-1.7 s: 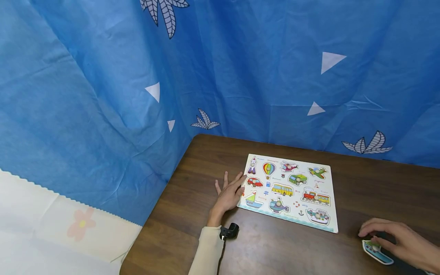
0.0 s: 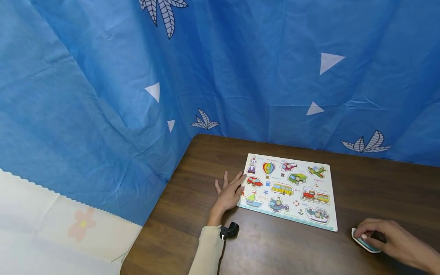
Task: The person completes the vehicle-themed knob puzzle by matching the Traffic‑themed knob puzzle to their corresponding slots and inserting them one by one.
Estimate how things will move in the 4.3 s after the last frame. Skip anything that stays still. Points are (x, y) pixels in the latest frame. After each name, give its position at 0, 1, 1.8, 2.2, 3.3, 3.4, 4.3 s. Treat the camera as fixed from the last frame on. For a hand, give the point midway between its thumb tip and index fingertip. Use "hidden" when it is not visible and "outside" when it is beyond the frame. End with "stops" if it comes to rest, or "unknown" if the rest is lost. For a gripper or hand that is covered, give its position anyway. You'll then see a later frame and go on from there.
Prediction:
sailboat puzzle piece: (365, 241) (316, 218) (279, 207) (270, 205) (254, 202) stops
right hand: (363, 243) (310, 219) (275, 207) (265, 205) (250, 204) (250, 205) (260, 205)

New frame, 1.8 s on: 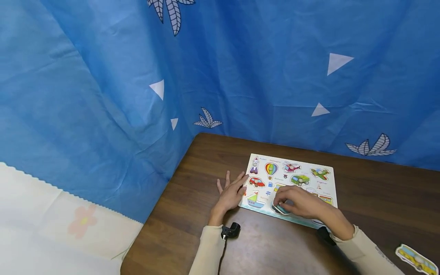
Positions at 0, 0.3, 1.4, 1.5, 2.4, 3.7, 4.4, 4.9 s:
sailboat puzzle piece: (281, 208) (272, 206) (256, 203) stops
right hand: (277, 208) (268, 206) (252, 205) (252, 205) (262, 205) (336, 217) (386, 241) (413, 256)

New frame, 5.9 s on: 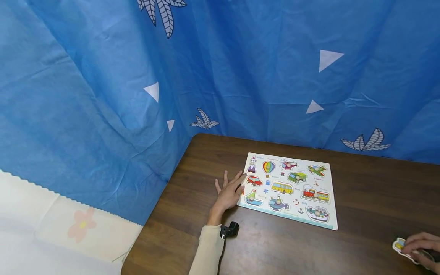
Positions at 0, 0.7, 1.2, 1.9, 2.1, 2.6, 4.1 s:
yellow bus puzzle piece: (411, 253) (397, 245) (386, 240) (352, 222) (341, 216) (316, 199) (281, 188)

